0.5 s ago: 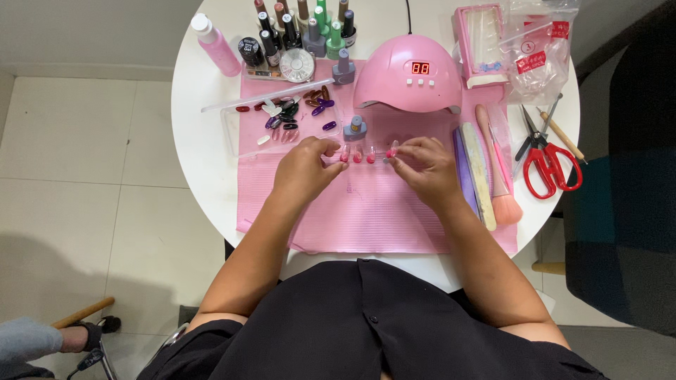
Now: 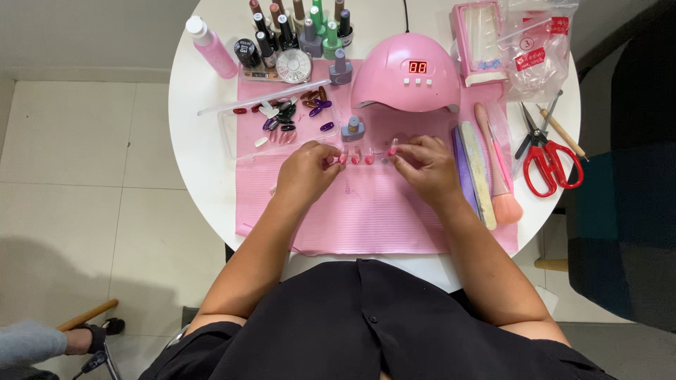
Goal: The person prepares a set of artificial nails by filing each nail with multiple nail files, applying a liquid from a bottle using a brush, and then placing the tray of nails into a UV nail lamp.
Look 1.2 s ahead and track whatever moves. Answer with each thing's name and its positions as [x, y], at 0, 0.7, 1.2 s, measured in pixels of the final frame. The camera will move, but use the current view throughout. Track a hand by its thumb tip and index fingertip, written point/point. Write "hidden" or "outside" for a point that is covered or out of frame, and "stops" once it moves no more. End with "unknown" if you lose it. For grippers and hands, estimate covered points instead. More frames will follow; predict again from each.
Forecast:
pink artificial nail on clear stand: [392, 150] [401, 137] [401, 137]
left hand: [339, 168]/[339, 157] [323, 158]/[324, 146] [394, 116]/[410, 71]
right hand: [393, 158]/[395, 151] [417, 145]/[418, 142] [428, 129]/[430, 135]

